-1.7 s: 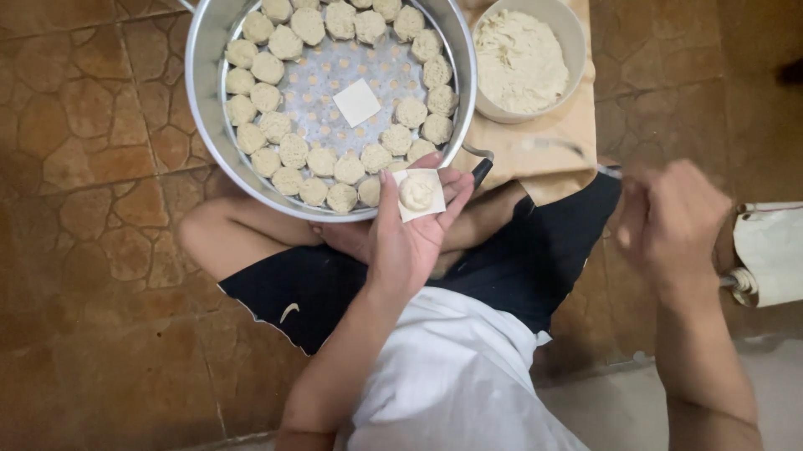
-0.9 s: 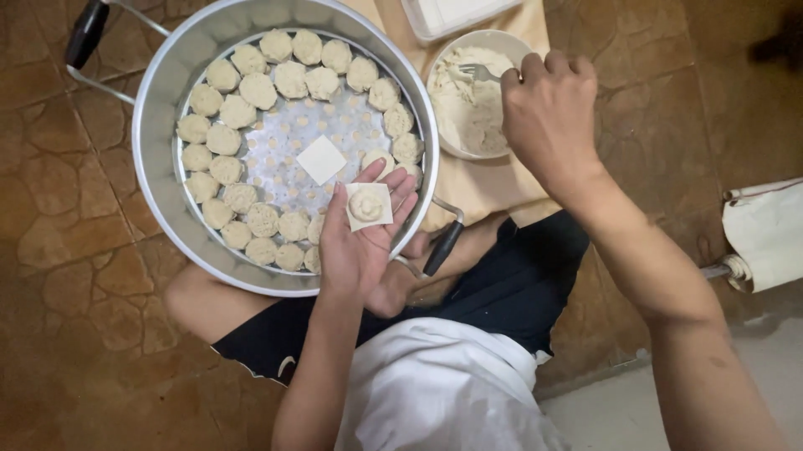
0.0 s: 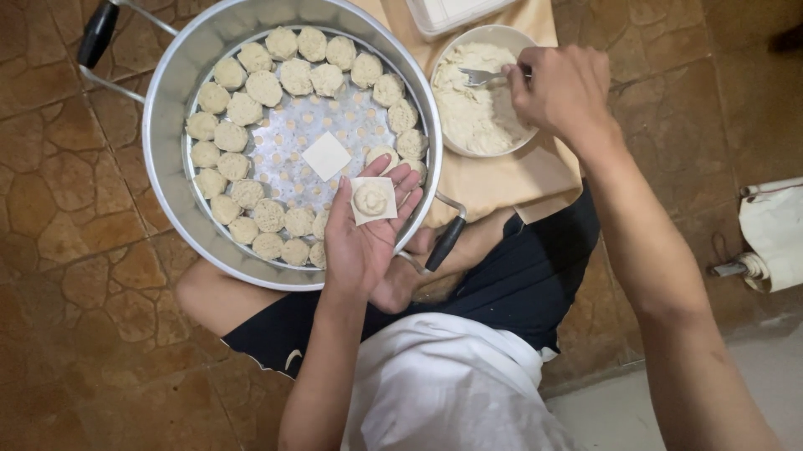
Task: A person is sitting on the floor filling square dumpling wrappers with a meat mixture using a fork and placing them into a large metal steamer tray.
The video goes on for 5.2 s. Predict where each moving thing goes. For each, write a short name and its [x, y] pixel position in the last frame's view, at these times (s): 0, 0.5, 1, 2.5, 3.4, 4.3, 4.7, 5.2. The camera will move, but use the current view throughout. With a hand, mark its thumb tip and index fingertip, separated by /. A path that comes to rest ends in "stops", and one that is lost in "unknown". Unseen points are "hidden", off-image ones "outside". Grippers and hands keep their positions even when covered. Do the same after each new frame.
metal fork: [497, 76] [507, 69] [501, 102] [490, 95] [486, 99] [488, 92] [499, 83] [509, 87]
right hand: [510, 66]/[530, 80] [521, 58]/[530, 73] [505, 92]/[546, 118] [494, 95]/[520, 107] [491, 91]/[521, 123] [495, 90]/[525, 114] [509, 75]/[541, 107] [522, 80]/[556, 111]

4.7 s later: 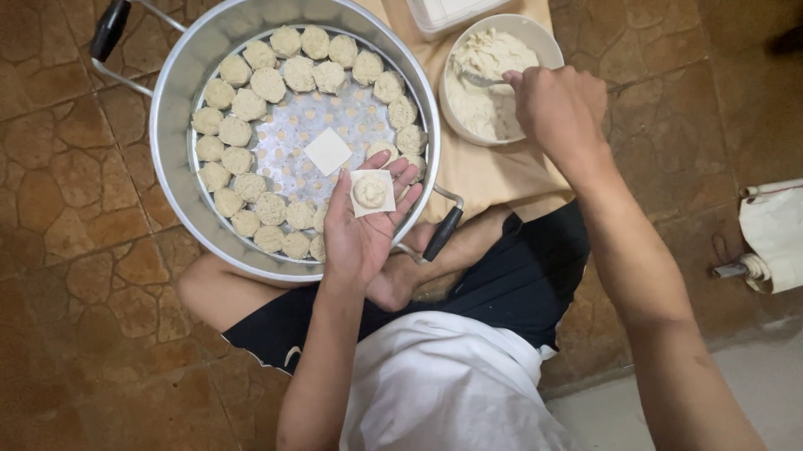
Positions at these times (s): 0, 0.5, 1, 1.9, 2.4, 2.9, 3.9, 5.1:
metal fork: [497, 81] [506, 84] [494, 77] [487, 79] [486, 78] [486, 77] [505, 81] [440, 220]
square dumpling wrapper with filling: [371, 192] [371, 191] [373, 192] [374, 192] [373, 192] [373, 191] [371, 191] [366, 245]
left hand: [345, 171]/[387, 156] [345, 170]/[387, 157] [346, 171]/[389, 157] [347, 172]/[389, 158] [347, 171]/[388, 157] [346, 171]/[388, 157] [344, 172]/[387, 154] [332, 233]/[374, 195]
right hand: [507, 73]/[538, 104] [519, 78]/[552, 107] [501, 78]/[528, 98] [503, 83]/[516, 84] [502, 77]/[514, 89] [510, 78]/[520, 97] [522, 88]/[536, 100] [458, 210]/[487, 228]

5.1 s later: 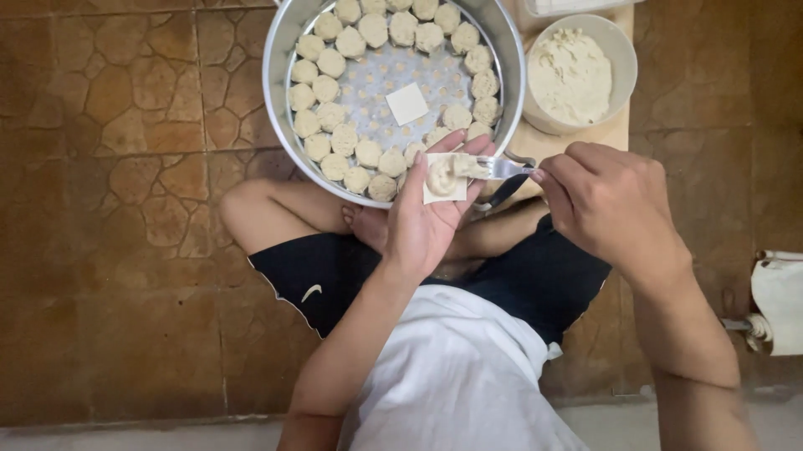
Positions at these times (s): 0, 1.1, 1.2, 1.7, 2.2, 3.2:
metal fork: [521, 169] [514, 186] [514, 190] [517, 196] [519, 203] [544, 186]
square dumpling wrapper with filling: [445, 177] [442, 185] [443, 185] [446, 186] [453, 193] [471, 194]
left hand: [422, 154]/[464, 134] [433, 178]/[468, 152] [434, 178]/[472, 154] [437, 178]/[461, 151] [444, 177]/[457, 172] [457, 175]/[487, 159]
right hand: [542, 161]/[563, 185] [550, 191]/[544, 189] [550, 191]/[547, 193] [554, 186]/[567, 204] [563, 181]/[575, 206] [587, 177]/[593, 216]

